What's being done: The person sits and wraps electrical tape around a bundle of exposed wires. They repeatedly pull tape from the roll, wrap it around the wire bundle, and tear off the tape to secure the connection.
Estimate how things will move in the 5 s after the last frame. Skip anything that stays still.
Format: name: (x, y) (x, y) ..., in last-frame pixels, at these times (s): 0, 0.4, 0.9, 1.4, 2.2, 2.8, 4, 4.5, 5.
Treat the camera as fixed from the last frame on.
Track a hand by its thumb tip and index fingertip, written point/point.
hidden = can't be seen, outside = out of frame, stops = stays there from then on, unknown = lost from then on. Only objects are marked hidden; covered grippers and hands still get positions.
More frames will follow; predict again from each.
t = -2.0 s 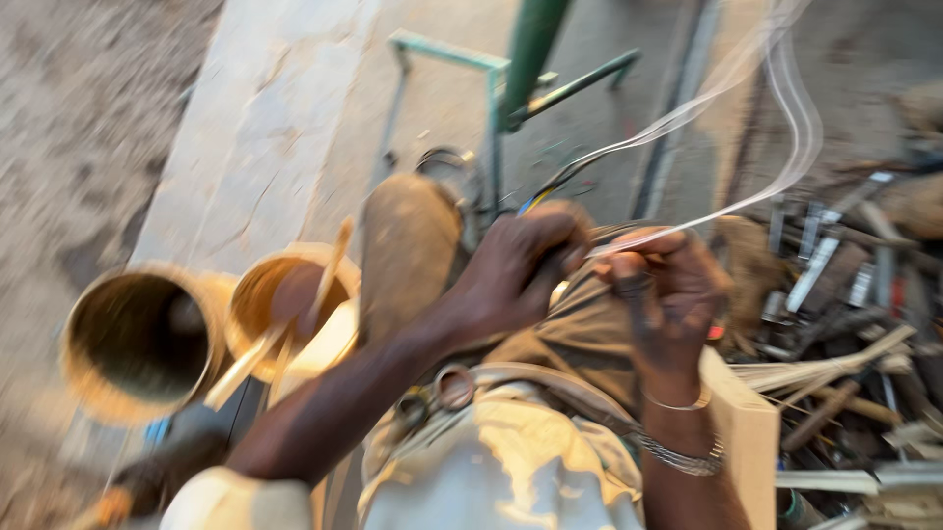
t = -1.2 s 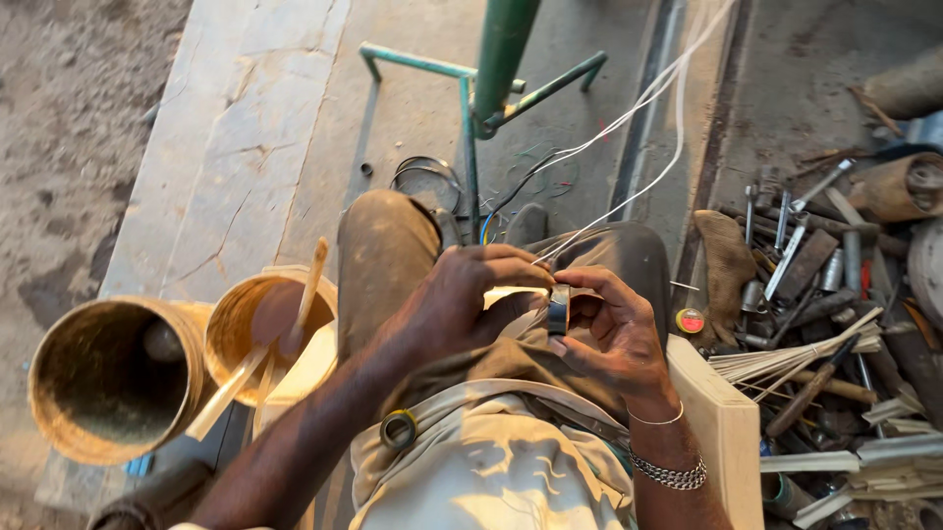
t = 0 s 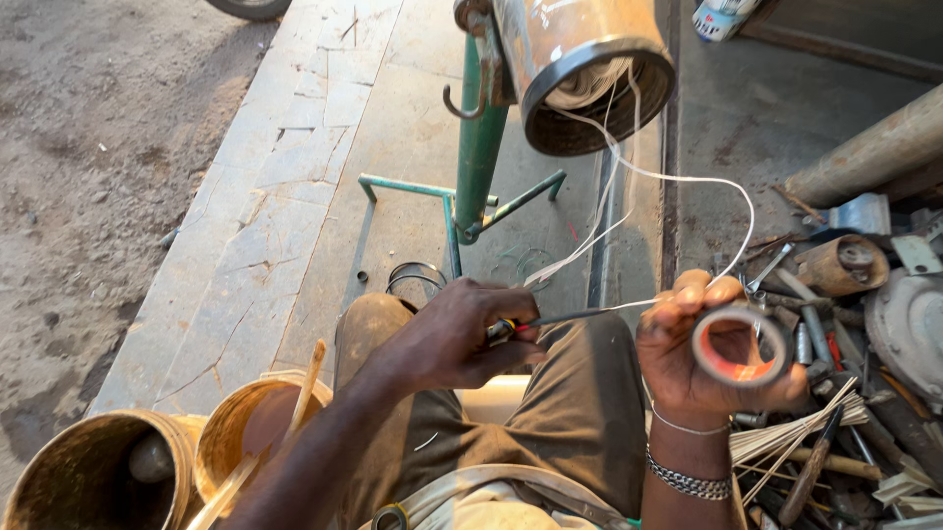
black electrical tape roll with red core: (738, 347) (678, 318) (542, 327) (541, 342) (554, 358) (554, 363) (529, 305) (533, 348) (531, 371)
bundle of spliced white and coloured wires: (557, 318) (546, 304) (560, 327) (554, 329) (574, 333) (576, 347) (551, 325) (548, 326) (544, 329)
left hand: (545, 358)/(523, 343) (509, 317)/(520, 306) (519, 339)/(532, 300) (519, 341)/(535, 318) (537, 361)/(559, 318) (535, 356)/(565, 335) (530, 347)/(525, 333) (518, 356)/(538, 322) (511, 337)/(526, 327)
right hand: (802, 382)/(712, 307) (701, 336)/(663, 288) (539, 356)/(550, 292) (545, 370)/(548, 304) (564, 383)/(561, 325) (561, 386)/(565, 325) (542, 288)/(565, 287) (561, 350)/(556, 320) (559, 342)/(567, 312)

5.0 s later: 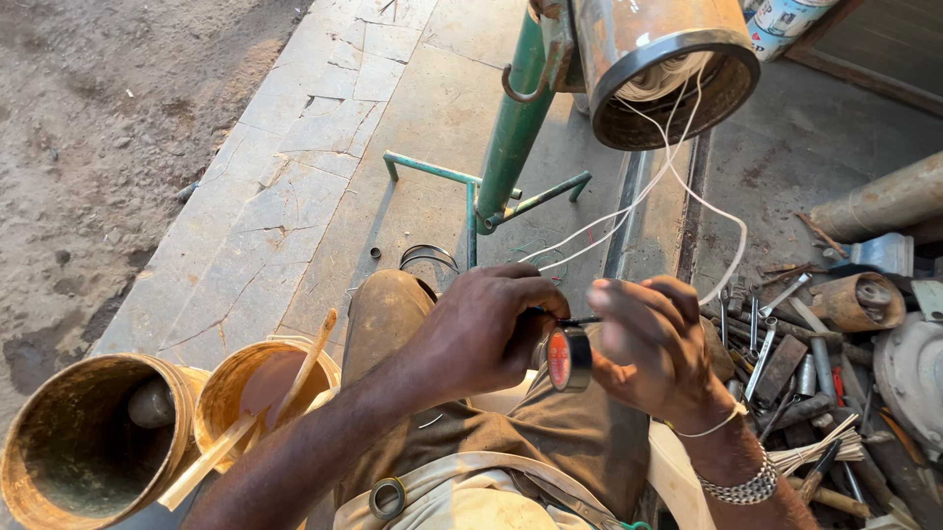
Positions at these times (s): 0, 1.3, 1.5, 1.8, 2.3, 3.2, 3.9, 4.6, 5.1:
black electrical tape roll with red core: (567, 358) (572, 355) (580, 352) (604, 288) (605, 311) (606, 351) (564, 373) (568, 297) (571, 382)
left hand: (540, 324)/(557, 316) (539, 327)/(552, 323) (558, 319)/(562, 317) (557, 339)/(562, 321) (540, 340)/(543, 321) (544, 329)/(558, 324) (536, 343)/(556, 334) (548, 372)/(571, 341) (537, 348)/(564, 345)
right hand: (586, 337)/(603, 306) (598, 351)/(614, 351) (574, 346)/(588, 357) (612, 325)/(635, 262) (571, 315)/(583, 310) (574, 375)/(620, 302) (598, 337)/(577, 313) (567, 318)/(568, 284) (575, 387)/(577, 399)

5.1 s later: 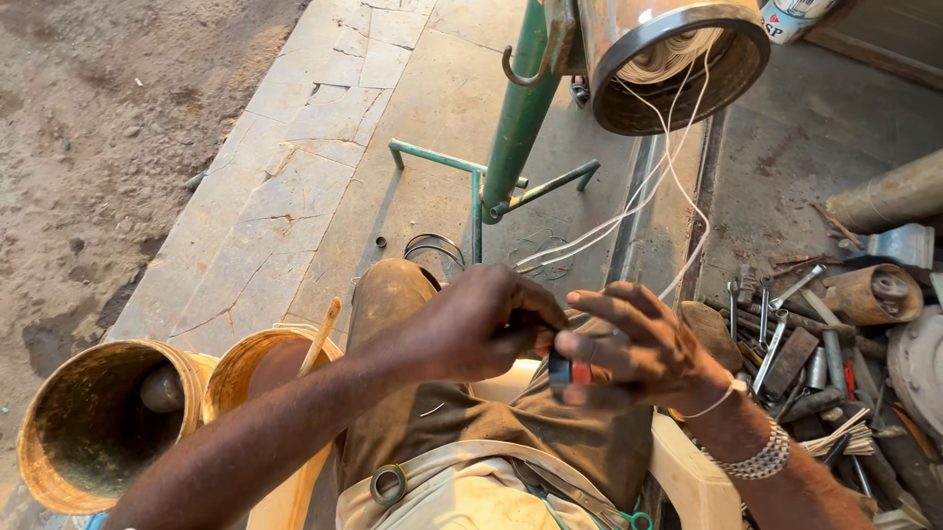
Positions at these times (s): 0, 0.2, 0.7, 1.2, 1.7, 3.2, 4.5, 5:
black electrical tape roll with red core: (569, 372) (592, 357) (551, 288) (546, 322) (550, 362) (554, 362) (603, 295) (557, 333)
bundle of spliced white and coloured wires: (567, 322) (567, 321) (558, 309) (556, 308) (553, 324) (552, 320) (564, 315) (550, 299)
left hand: (535, 338)/(562, 335) (551, 324)/(558, 317) (532, 334)/(543, 310) (530, 318)/(547, 292) (528, 334)/(544, 322) (522, 332)/(540, 323) (538, 334)/(551, 321) (526, 322)/(536, 306)
right hand: (573, 377)/(574, 389) (558, 368)/(596, 341) (552, 284)/(558, 262) (565, 316)/(568, 291) (568, 352)/(575, 323) (557, 348)/(562, 358) (593, 340)/(634, 259) (585, 311)/(558, 277)

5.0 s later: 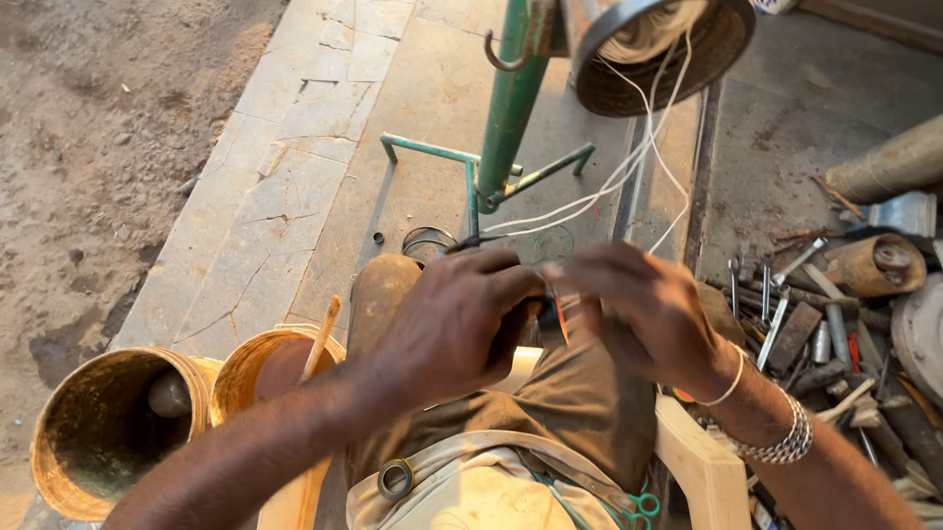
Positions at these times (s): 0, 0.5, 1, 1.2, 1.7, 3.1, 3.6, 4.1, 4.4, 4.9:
black electrical tape roll with red core: (556, 322) (596, 276) (549, 314) (577, 336) (557, 272) (593, 260) (588, 338) (592, 359) (594, 367) (611, 361)
bundle of spliced white and coloured wires: (547, 289) (561, 297) (545, 289) (548, 299) (566, 291) (559, 289) (552, 312) (565, 339) (566, 344) (573, 331)
left hand: (524, 313)/(533, 297) (529, 324)/(542, 308) (522, 300)/(531, 281) (532, 314)/(533, 315) (542, 318)/(561, 283) (530, 318)/(552, 288) (547, 322)/(554, 314) (560, 346)/(562, 337) (572, 357)/(570, 344) (583, 328)/(573, 316)
right hand: (582, 299)/(554, 266) (587, 325)/(627, 239) (562, 360)/(564, 280) (562, 329)/(558, 341) (567, 262)/(579, 264) (611, 271)/(629, 219) (724, 305)/(699, 307) (580, 390)/(582, 326) (570, 385)/(570, 352) (579, 374)/(584, 338)

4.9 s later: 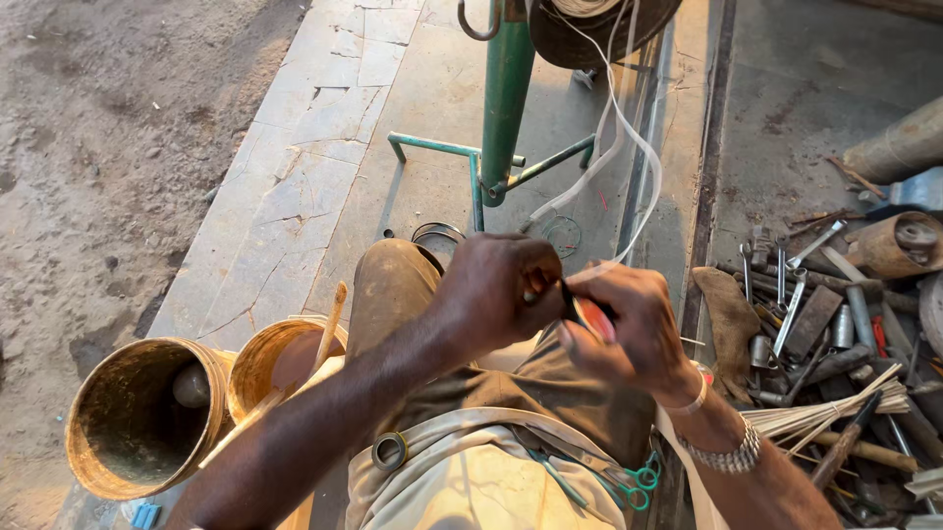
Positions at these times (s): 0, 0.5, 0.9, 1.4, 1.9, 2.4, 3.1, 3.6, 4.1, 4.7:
black electrical tape roll with red core: (589, 315) (595, 295) (615, 270) (616, 274) (662, 270) (619, 311) (564, 311) (551, 322) (618, 300) (543, 285)
bundle of spliced white and coloured wires: (551, 286) (530, 281) (553, 278) (556, 288) (554, 273) (552, 273) (560, 276) (537, 275) (559, 271) (557, 276)
left hand: (560, 283)/(550, 271) (526, 281)/(528, 286) (529, 290)/(538, 300) (548, 296)/(545, 300) (519, 316)/(512, 290) (502, 291)/(530, 293) (543, 316)/(544, 301) (533, 301)/(535, 287) (527, 288)/(528, 273) (517, 278)/(529, 248)
right hand: (557, 327)/(564, 295) (566, 292)/(559, 272) (583, 257)/(578, 263) (579, 275)/(573, 272) (645, 252)/(635, 251) (691, 292)/(624, 240) (615, 338)/(603, 224) (541, 348)/(539, 300) (652, 319)/(607, 265) (546, 309)/(555, 255)

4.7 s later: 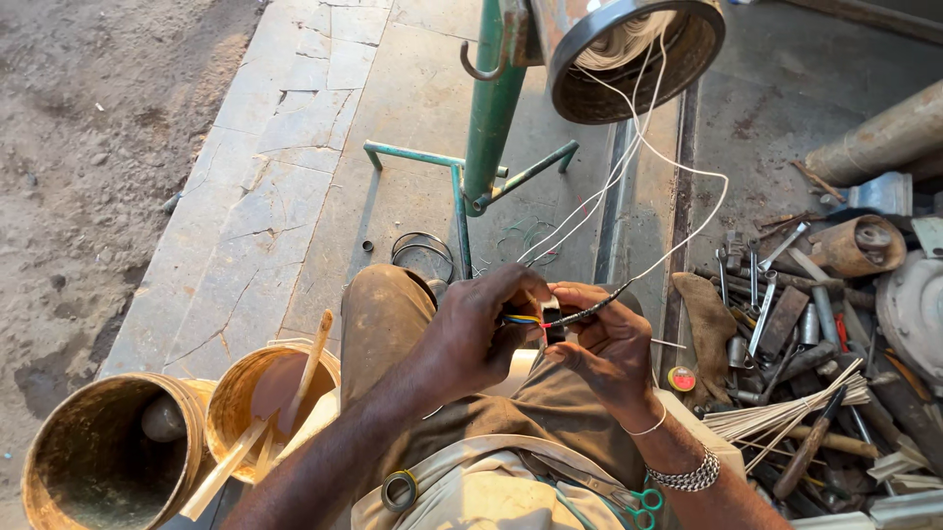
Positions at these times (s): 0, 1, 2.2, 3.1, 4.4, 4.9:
black electrical tape roll with red core: (551, 322) (554, 323) (562, 327) (565, 331) (552, 328) (564, 345)
left hand: (529, 324)/(542, 294) (534, 334)/(550, 294) (540, 324)/(540, 292) (548, 324)/(554, 313) (538, 326)/(552, 303) (530, 321)/(549, 314)
right hand: (556, 349)/(562, 291) (561, 359)/(562, 299) (567, 358)/(566, 307) (572, 353)/(571, 306) (575, 318)/(572, 300) (572, 331)/(581, 322)

